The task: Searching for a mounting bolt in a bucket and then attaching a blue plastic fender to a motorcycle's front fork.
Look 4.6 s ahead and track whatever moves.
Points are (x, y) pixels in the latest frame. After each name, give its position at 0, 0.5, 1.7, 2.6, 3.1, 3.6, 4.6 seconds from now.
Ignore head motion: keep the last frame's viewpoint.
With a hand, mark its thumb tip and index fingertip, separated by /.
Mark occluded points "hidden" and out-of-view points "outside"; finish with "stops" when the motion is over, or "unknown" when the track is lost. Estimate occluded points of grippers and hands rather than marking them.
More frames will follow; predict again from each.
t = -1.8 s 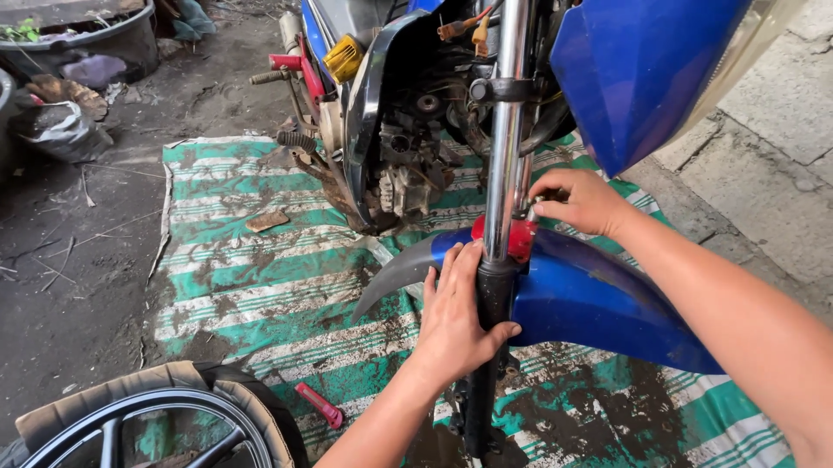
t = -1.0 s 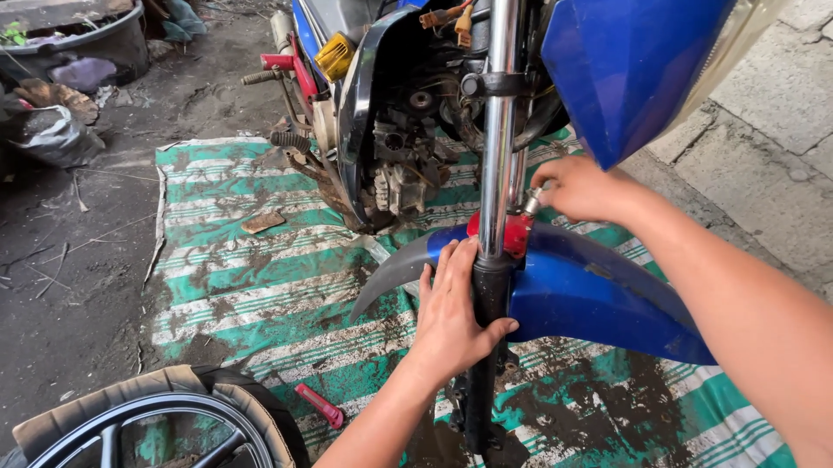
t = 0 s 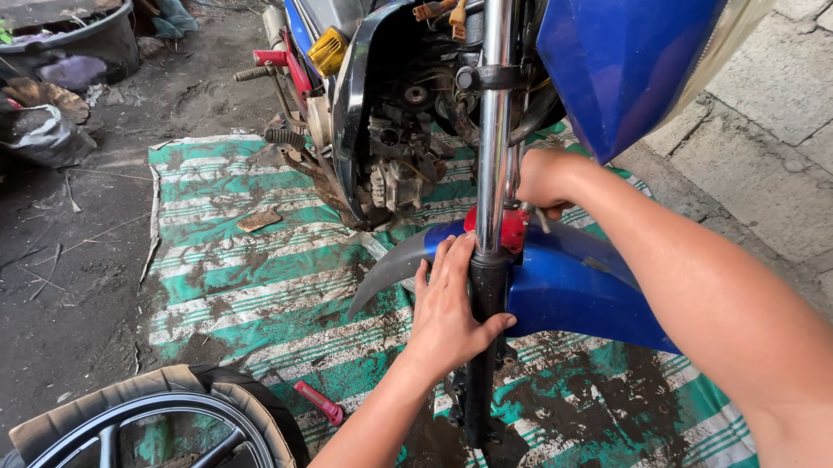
metal socket wrench: (540, 217) (521, 199) (527, 200) (539, 201) (526, 202) stops
right hand: (528, 192)/(540, 215) (525, 204)/(528, 203) (546, 197)/(540, 201) (547, 183)/(546, 188) (529, 195)/(536, 208) (536, 191)/(522, 198) (526, 194)/(530, 196)

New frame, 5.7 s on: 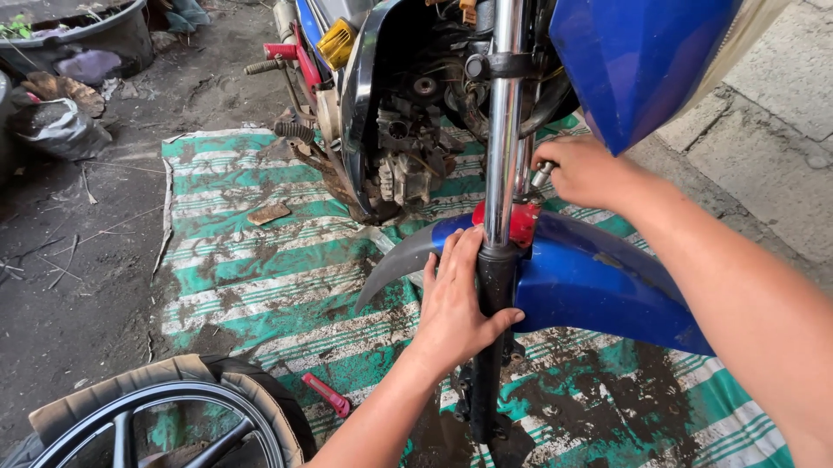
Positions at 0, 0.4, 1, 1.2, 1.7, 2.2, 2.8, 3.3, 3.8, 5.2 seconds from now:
metal socket wrench: (541, 174) (537, 189) (545, 201) (537, 198) (542, 180) hidden hidden hidden hidden hidden
right hand: (554, 169)/(537, 167) (542, 183)/(542, 180) (532, 185)/(555, 201) (533, 193)/(549, 204) (545, 175)/(534, 177) (531, 202)/(534, 205) (534, 197)/(530, 202) (533, 200)/(532, 204) (533, 196)/(539, 204) (535, 201)/(538, 207)

